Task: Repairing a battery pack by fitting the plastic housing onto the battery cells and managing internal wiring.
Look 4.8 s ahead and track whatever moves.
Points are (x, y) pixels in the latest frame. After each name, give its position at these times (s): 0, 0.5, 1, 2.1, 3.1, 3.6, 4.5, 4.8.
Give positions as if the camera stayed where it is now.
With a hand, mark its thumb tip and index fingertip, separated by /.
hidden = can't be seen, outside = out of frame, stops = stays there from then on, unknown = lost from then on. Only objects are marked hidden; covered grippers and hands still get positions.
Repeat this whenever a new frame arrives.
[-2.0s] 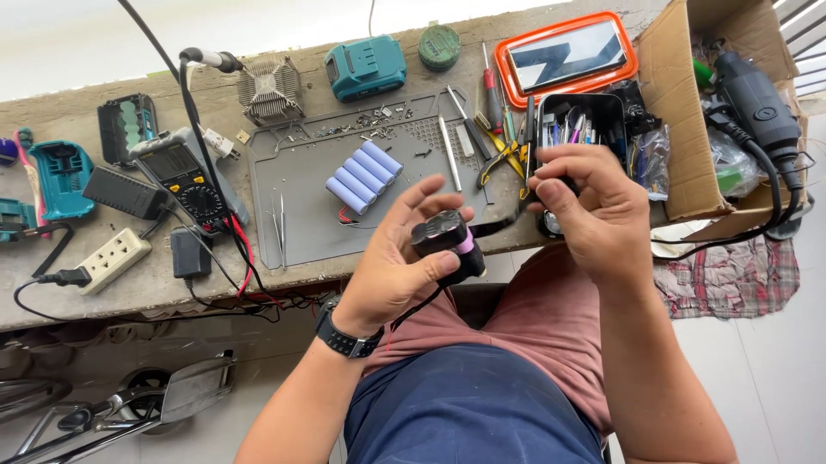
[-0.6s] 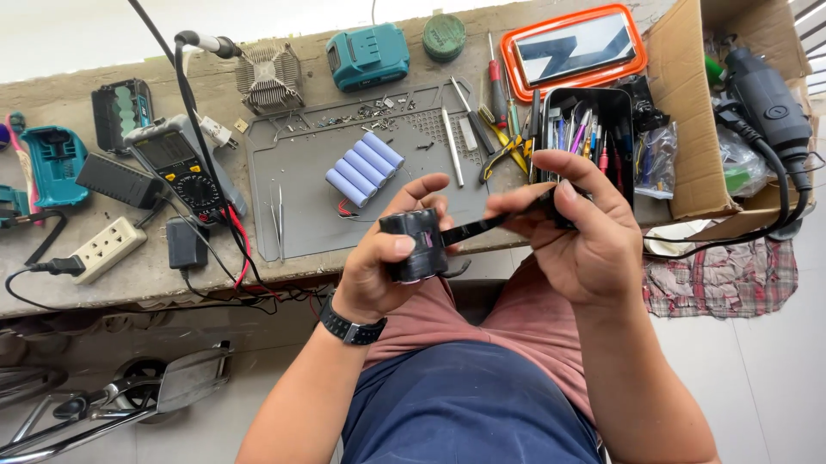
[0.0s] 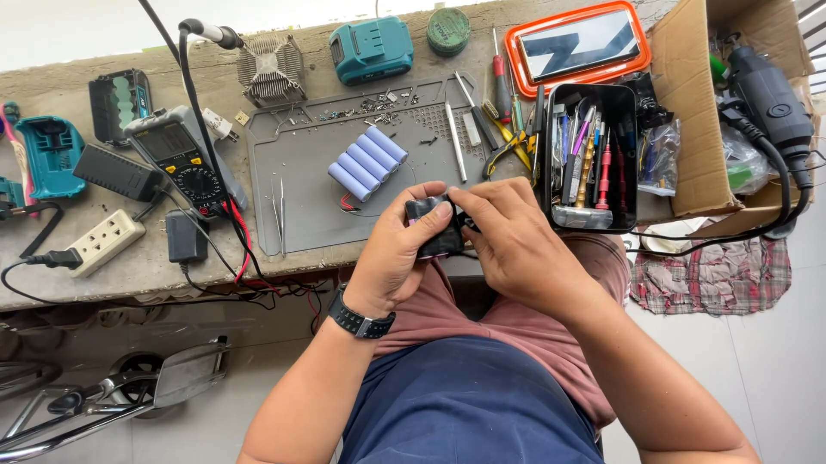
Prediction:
pink-cell battery pack with black wrapping and wires: (434, 228) (427, 224) (429, 231) (459, 255) (450, 242) (422, 220) (430, 255) (436, 249)
crumpled black electrical tape: (470, 223) (541, 206) (498, 235) (519, 249) (512, 237) (530, 214) (506, 269) (512, 240)
left hand: (445, 208)/(440, 188) (417, 208)/(429, 165) (456, 239)/(439, 180) (460, 246)/(466, 212) (469, 228)/(453, 203) (430, 223)/(422, 180) (452, 266)/(460, 202) (431, 248)/(458, 197)
right hand: (464, 226)/(452, 193) (506, 209)/(505, 198) (471, 235)/(473, 235) (491, 248)/(490, 244) (472, 227)/(500, 248) (520, 204)/(524, 189) (487, 270)/(461, 265) (507, 259)/(486, 259)

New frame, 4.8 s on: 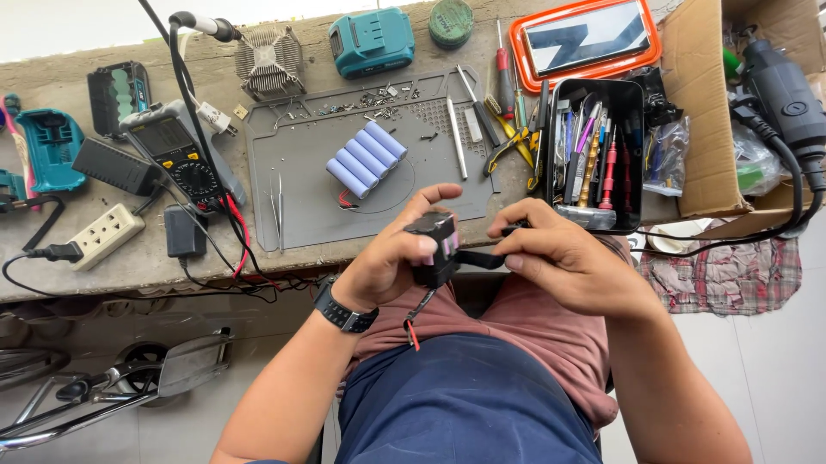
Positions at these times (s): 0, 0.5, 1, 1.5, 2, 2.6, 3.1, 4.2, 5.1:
pink-cell battery pack with black wrapping and wires: (434, 249) (460, 243) (462, 259) (461, 250) (453, 239) (470, 263) (451, 260) (446, 256) (449, 223)
crumpled black electrical tape: (511, 241) (503, 238) (489, 249) (490, 246) (489, 249) (547, 236) (498, 258) (525, 226) (522, 221)
left hand: (428, 248)/(458, 195) (471, 258)/(463, 190) (458, 221)/(469, 206) (468, 228)/(468, 204) (459, 224)/(453, 195) (470, 260)/(480, 214) (451, 227)/(459, 214) (461, 250)/(463, 202) (431, 192)/(441, 175)
right hand: (506, 260)/(484, 259) (505, 226)/(478, 230) (481, 250)/(464, 240) (490, 250)/(476, 222) (476, 266)/(482, 235) (509, 221)/(543, 228) (511, 252)/(483, 245) (515, 239)/(516, 234) (528, 231)/(528, 211)

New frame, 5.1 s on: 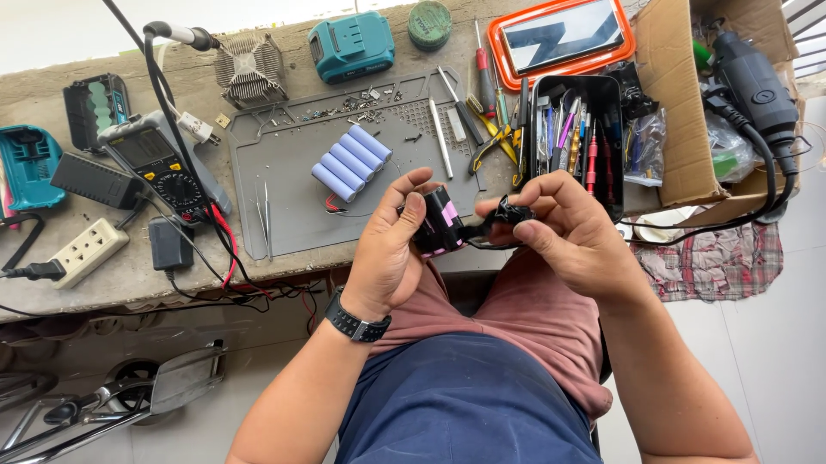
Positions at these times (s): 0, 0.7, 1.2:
crumpled black electrical tape: (508, 217) (495, 244) (519, 226)
left hand: (418, 192)/(428, 174) (476, 216)/(433, 167) (466, 236)/(458, 171)
right hand: (515, 227)/(515, 206) (494, 256)/(491, 220) (508, 235)/(514, 220)

